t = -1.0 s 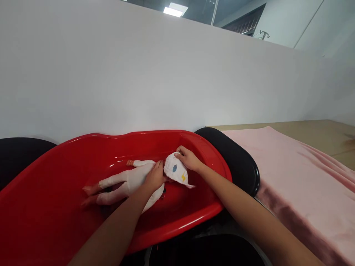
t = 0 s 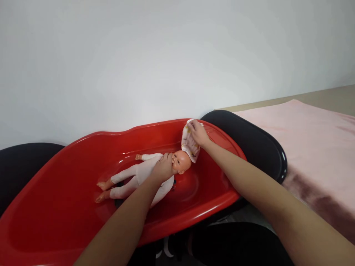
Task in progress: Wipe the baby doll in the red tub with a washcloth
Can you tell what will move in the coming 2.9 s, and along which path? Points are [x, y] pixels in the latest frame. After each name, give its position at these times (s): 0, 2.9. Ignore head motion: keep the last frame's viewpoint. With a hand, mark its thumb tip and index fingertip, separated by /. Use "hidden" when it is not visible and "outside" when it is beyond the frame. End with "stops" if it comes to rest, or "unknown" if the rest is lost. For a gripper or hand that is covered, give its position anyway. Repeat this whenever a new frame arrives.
white patterned washcloth: [190, 142] [178, 152]
right hand: [189, 124]/[189, 127] [178, 152]/[178, 155]

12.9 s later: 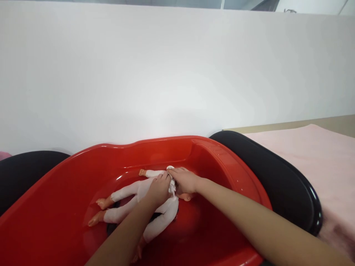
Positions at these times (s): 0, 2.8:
left hand: [169, 194]/[173, 179] [164, 178]/[170, 174]
right hand: [178, 197]/[165, 173] [180, 201]/[177, 181]

